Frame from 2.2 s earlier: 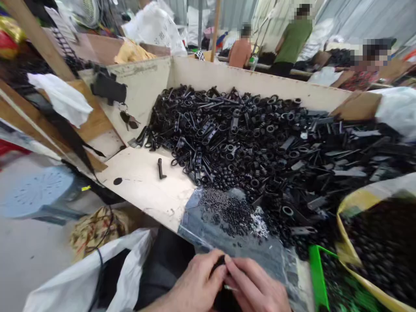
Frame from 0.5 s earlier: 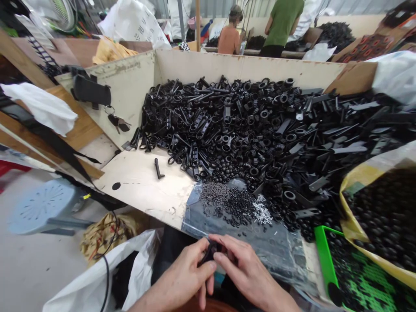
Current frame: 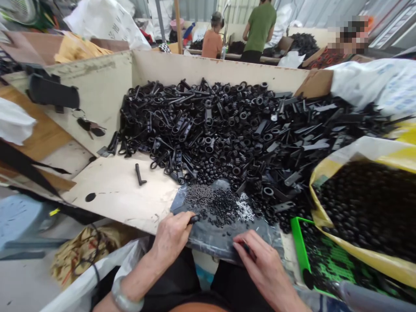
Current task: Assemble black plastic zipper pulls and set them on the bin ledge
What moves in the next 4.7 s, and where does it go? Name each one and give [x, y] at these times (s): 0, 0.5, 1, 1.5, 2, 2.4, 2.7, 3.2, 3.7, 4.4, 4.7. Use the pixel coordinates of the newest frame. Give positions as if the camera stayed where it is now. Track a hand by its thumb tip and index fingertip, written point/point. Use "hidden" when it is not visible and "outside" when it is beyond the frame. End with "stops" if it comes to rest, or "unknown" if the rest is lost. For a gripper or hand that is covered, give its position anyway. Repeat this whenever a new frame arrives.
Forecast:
black ring-ended zipper pull: [193, 220] [187, 223] [194, 219] [186, 226] [186, 229] [190, 226] [196, 229] [198, 229] [199, 229] [202, 235] [205, 236]
thin metal pick tool: hidden hidden hidden [222, 220] [222, 224] [233, 231] [237, 230] [240, 232] [238, 237] hidden hidden
left hand: [186, 222]/[196, 220] [177, 225]/[193, 216] [191, 220]/[195, 223] [202, 222]/[199, 231] [201, 226]/[198, 236] [207, 226]/[205, 237] [212, 228]/[212, 240] [216, 228]/[215, 241] [214, 230]/[213, 240] [211, 255]/[217, 235] [206, 261]/[215, 246]
right hand: [238, 243]/[234, 248] [225, 234]/[222, 239] [216, 233]/[210, 237] [205, 223]/[199, 227] [203, 229]/[200, 232] [210, 231]/[207, 232] [215, 234]/[213, 237] [218, 232]/[216, 236] [218, 239]/[213, 232] [212, 237]/[205, 236] [209, 237]/[211, 242]

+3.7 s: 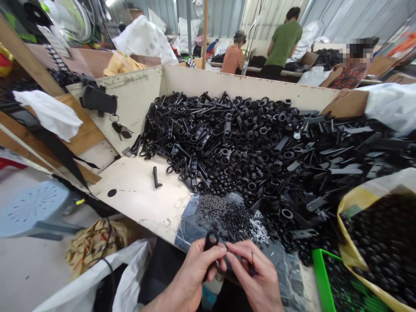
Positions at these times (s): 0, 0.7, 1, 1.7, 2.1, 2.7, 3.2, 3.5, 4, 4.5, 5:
black ring-ended zipper pull: [211, 242] [214, 249] [216, 251] [215, 248] [214, 250] [214, 243] stops
thin metal pick tool: [252, 259] hidden hidden [228, 261] [227, 269] hidden hidden hidden hidden hidden hidden
left hand: [227, 246]/[224, 256] [222, 273]/[230, 252] [216, 278]/[226, 264] [215, 270]/[225, 257] [215, 265]/[221, 256] [215, 248]/[215, 237] [219, 243]/[219, 236] [219, 245]/[220, 240] [219, 241]/[219, 248] [218, 243]/[216, 243] [221, 247]/[216, 237]
right hand: [230, 256]/[225, 248] [225, 253]/[217, 250] [220, 252]/[222, 259] [221, 255]/[216, 256] [225, 262]/[215, 249] [229, 262]/[215, 245] [239, 264]/[222, 252] [235, 258]/[219, 247] [232, 258]/[217, 246] [230, 262]/[216, 247] [224, 262]/[220, 268]

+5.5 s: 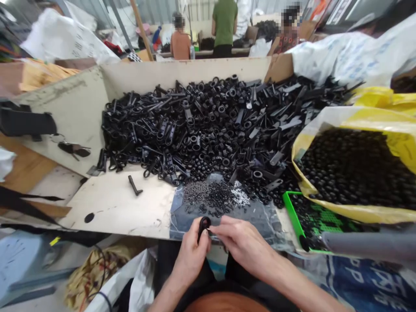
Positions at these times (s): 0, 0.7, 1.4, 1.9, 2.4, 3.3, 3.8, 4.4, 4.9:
right hand: [220, 230]/[217, 241] [216, 230]/[207, 235] [215, 229]/[207, 235] [221, 235]/[214, 237] [211, 233]/[203, 240] [215, 228]/[206, 233] [216, 228]/[208, 234] [216, 227]/[209, 235] [218, 235]/[210, 237]

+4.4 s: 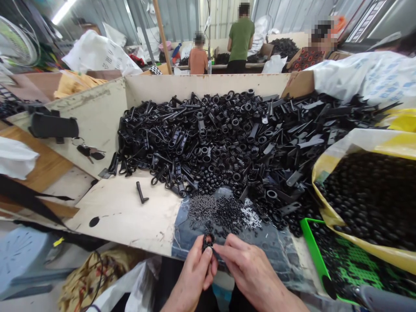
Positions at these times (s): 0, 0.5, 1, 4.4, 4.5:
black ring-ended zipper pull: [207, 244] [208, 244] [214, 249] hidden [193, 233]
left hand: [213, 245]/[215, 244] [215, 247]/[215, 245] [220, 260]/[222, 247] unknown
right hand: [223, 252]/[215, 261] [225, 262]/[216, 263] [226, 262]/[220, 266] [288, 133]/[289, 127] [280, 140]/[273, 137]

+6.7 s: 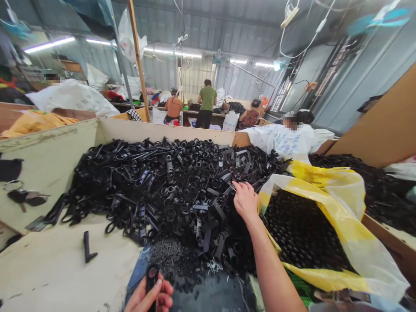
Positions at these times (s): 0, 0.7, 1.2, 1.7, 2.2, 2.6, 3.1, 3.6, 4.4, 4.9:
black ring-ended zipper pull: hidden [151, 298] [158, 304] [163, 301] [161, 299] [164, 292] outside [161, 304] [47, 280] [72, 279]
black ring-ended zipper pull: [88, 247] [88, 247] [88, 247] [88, 247] [88, 247] [88, 247] [88, 247] [88, 247] [83, 248] [124, 306]
flat black plastic cover piece: hidden hidden [221, 234] [216, 236] [167, 305] hidden hidden hidden hidden hidden
right hand: [238, 190]/[231, 181] [222, 219]/[211, 207] [214, 230]/[215, 224] [212, 232]/[213, 227] outside/[167, 303] outside/[168, 300] outside [161, 303]/[165, 308] [84, 258]/[96, 253] [170, 265]/[168, 271]

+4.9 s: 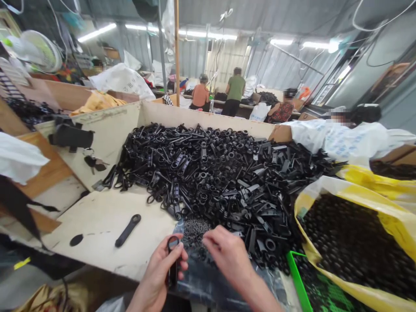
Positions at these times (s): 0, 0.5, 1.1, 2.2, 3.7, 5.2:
black ring-ended zipper pull: [173, 260] [193, 272] [203, 271] [210, 303] [199, 298] [189, 257]
thin metal pick tool: hidden hidden hidden [252, 302] [228, 277] [239, 275]
left hand: [187, 239]/[184, 235] [195, 259]/[197, 249] [214, 270]/[211, 258] [217, 304]/[225, 308] [214, 311]/[212, 295] [198, 264]/[192, 270]
right hand: [205, 239]/[203, 244] [220, 234]/[220, 240] [216, 261]/[203, 257] [223, 292]/[224, 280] [204, 295]/[195, 284] [214, 269]/[211, 275]

